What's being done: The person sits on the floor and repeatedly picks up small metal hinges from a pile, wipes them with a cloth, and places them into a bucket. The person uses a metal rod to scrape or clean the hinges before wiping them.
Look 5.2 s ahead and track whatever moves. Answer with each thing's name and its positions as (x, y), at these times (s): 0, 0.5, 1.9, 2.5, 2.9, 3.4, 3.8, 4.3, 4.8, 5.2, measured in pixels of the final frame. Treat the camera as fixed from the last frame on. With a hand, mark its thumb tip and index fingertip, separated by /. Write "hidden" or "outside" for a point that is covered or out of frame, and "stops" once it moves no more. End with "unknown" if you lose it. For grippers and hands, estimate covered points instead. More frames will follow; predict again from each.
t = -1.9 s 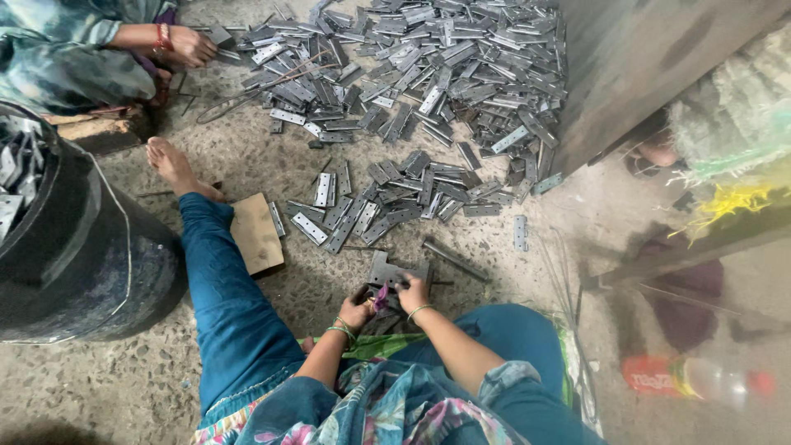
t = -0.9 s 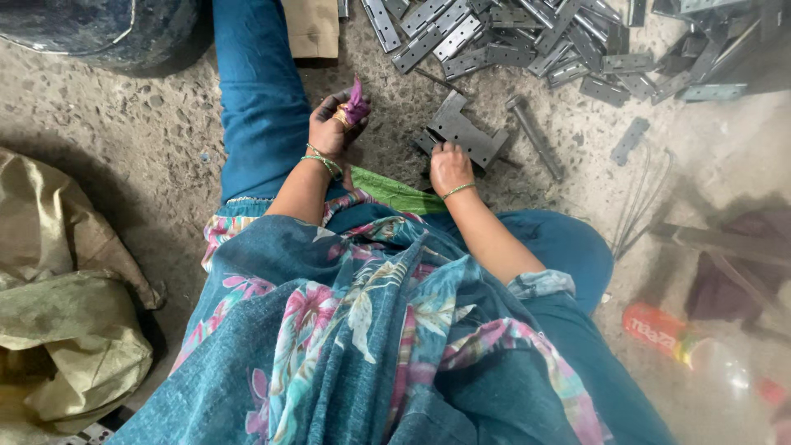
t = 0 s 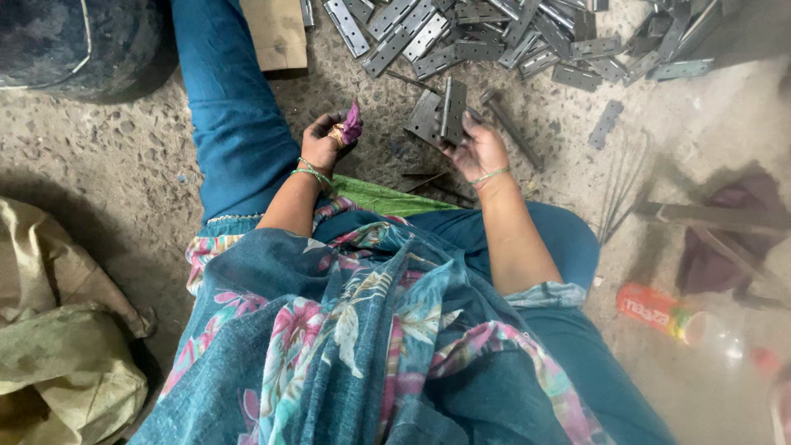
steel hinge: (454, 111) (450, 116) (350, 118) (338, 122) (336, 134) (348, 133) (363, 137) hidden hidden hidden
steel hinge: hidden hidden (480, 31) (516, 89) (460, 128) (450, 125) (424, 119) (360, 142) (348, 122) (351, 119)
left hand: (355, 129)/(351, 109) (354, 133)/(350, 114) (352, 120)/(349, 105) (350, 129)/(345, 111) (344, 136)/(339, 117) (346, 123)/(348, 117) (365, 128)/(367, 118) stops
right hand: (464, 115)/(453, 111) (442, 127)/(442, 132) (467, 52)/(464, 39) (538, 79)/(525, 70) (467, 124)/(456, 128) (446, 124)/(444, 128) (441, 118)/(436, 118) (438, 116)/(446, 102) (447, 66)/(436, 37) (448, 65)/(442, 48)

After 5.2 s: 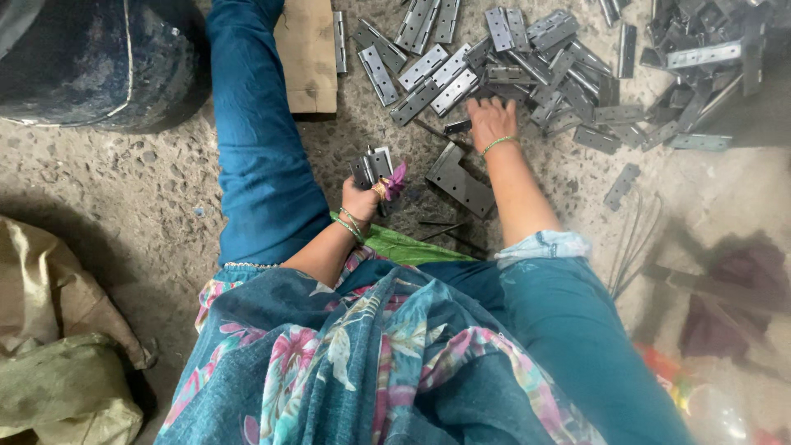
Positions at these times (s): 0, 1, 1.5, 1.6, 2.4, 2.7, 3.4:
steel hinge: (374, 169) (370, 188) hidden hidden hidden hidden hidden
steel hinge: (460, 126) (471, 178) (420, 200) (409, 209) (462, 185) stops
thick metal rod with bolt head: (534, 197) (534, 197) (534, 197) (534, 197) (532, 190) (521, 183) (503, 176)
left hand: (391, 179)/(385, 170) (376, 187)/(374, 177) (397, 193)/(408, 188) (406, 196)/(416, 192) (478, 189)/(483, 164) (472, 188)/(476, 165) (468, 186)/(472, 162)
right hand: (475, 124)/(469, 107) (469, 199)/(470, 193) (437, 226)/(445, 214) (413, 252)/(423, 235) (541, 203)/(550, 181) (522, 205)/(533, 192) (501, 209)/(499, 213)

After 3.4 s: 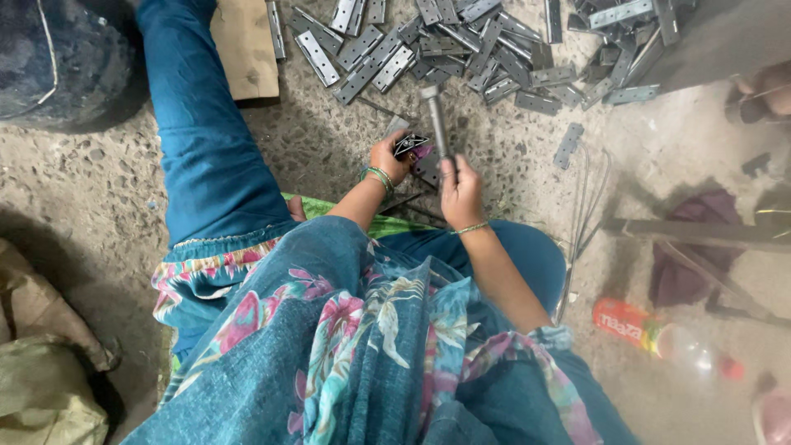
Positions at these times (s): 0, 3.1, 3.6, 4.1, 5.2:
thick metal rod with bolt head: (440, 131) hidden hidden (484, 142) (484, 142)
steel hinge: hidden (448, 36) (455, 96) (414, 169) (395, 165)
right hand: (443, 163)/(443, 170) (454, 47)/(454, 37) (455, 111)/(457, 95) (424, 157)/(412, 164) (394, 174)/(391, 167)

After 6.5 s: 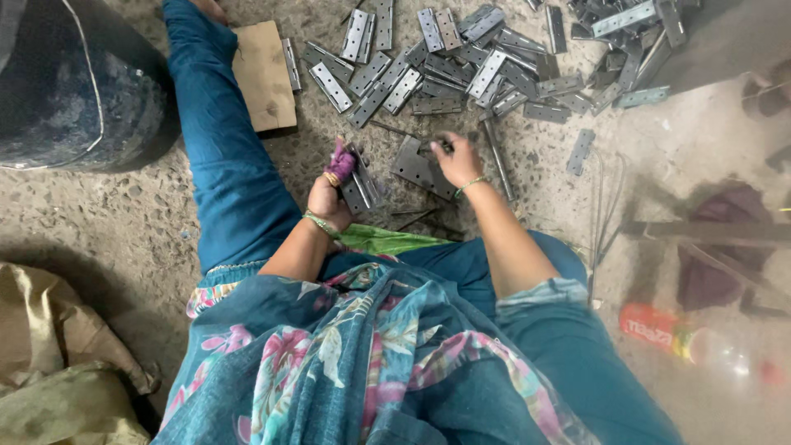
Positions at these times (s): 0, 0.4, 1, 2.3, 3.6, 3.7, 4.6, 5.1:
steel hinge: (361, 185) (316, 170) (334, 169) hidden hidden hidden hidden hidden
steel hinge: (436, 106) (436, 106) (440, 117) (329, 168) hidden hidden hidden hidden
steel hinge: (368, 106) (368, 106) (368, 106) (368, 106) (368, 106) (368, 106) (361, 126) (358, 128)
left hand: (348, 158)/(355, 156) (299, 153)/(308, 147) (320, 157)/(330, 151) (328, 159)/(328, 151) (312, 170)/(309, 163) (309, 168)/(307, 161) (330, 166)/(326, 153) (318, 164)/(314, 150)
right hand: (429, 145)/(439, 131) (441, 116)/(438, 80) (442, 127)/(446, 121) (368, 110)/(352, 95) (433, 173)/(443, 157) (427, 171)/(433, 153) (370, 142)/(372, 122) (361, 134)/(365, 120)

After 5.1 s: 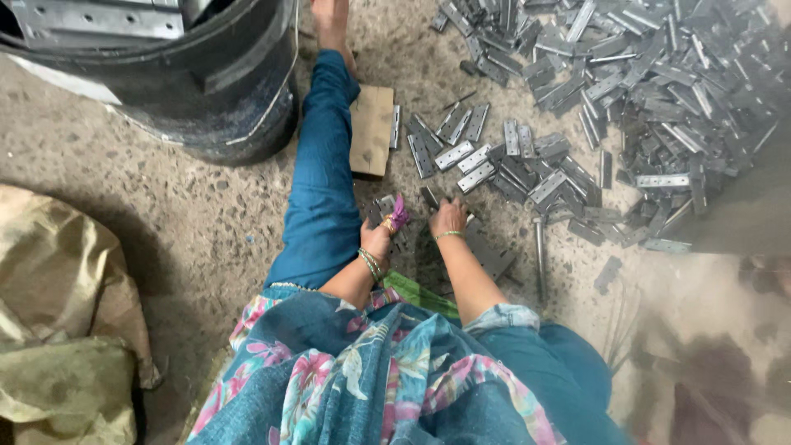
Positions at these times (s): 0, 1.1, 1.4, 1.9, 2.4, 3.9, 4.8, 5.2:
steel hinge: (430, 200) (491, 244) (495, 242) (488, 247) (478, 261) (447, 284) (403, 223) (398, 213)
left hand: (391, 221)/(391, 208) (403, 226)/(404, 213) (405, 227)/(410, 212) (403, 246)/(403, 228) (414, 244)/(410, 234) (432, 265)/(427, 243) (397, 219)/(403, 209) (394, 210)/(397, 200)
right hand: (433, 207)/(440, 197) (483, 249)/(478, 246) (483, 247)/(477, 245) (480, 248)/(476, 244) (468, 249)/(467, 253) (459, 268)/(451, 264) (429, 171)/(437, 158) (418, 167)/(431, 150)

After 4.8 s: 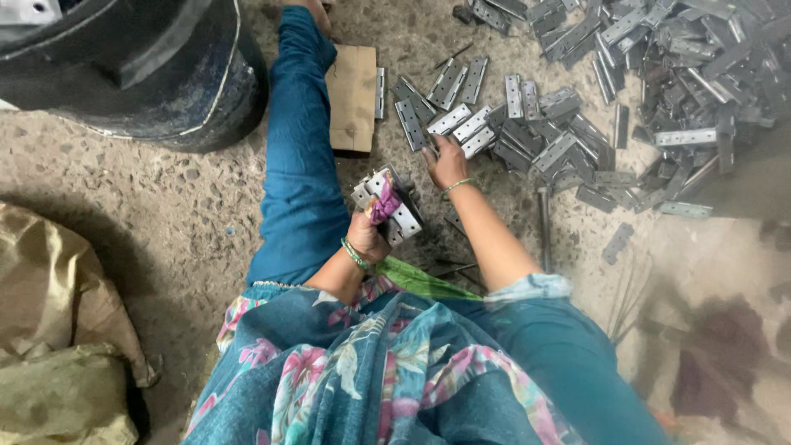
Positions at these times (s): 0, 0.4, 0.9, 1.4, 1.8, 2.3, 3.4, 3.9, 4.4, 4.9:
steel hinge: (391, 208) (385, 200) (376, 197) (382, 216) (392, 221) (402, 226) hidden hidden hidden hidden
steel hinge: (410, 125) (407, 117) (451, 178) (486, 224) (472, 224) (465, 218) (395, 211) (394, 210) (399, 217) (394, 221)
steel hinge: (414, 99) (414, 99) (414, 99) (414, 99) (414, 99) (414, 99) (410, 94) (410, 118) (496, 224) (482, 230)
left hand: (386, 201)/(392, 188) (380, 193)/(384, 180) (372, 187)/(376, 174) (382, 207)/(387, 194) (394, 213)/(406, 205) (390, 209)/(400, 209) (383, 200)/(394, 188) (383, 195)/(386, 189) (386, 201)/(397, 195) (384, 209)/(393, 202)
right hand: (419, 142)/(428, 126) (408, 137)/(421, 116) (466, 180)/(458, 176) (494, 228)/(486, 226) (479, 229)/(476, 230) (479, 227)/(480, 220) (402, 109)/(413, 75) (408, 123)/(414, 100) (500, 230)/(488, 228) (480, 237)/(486, 231)

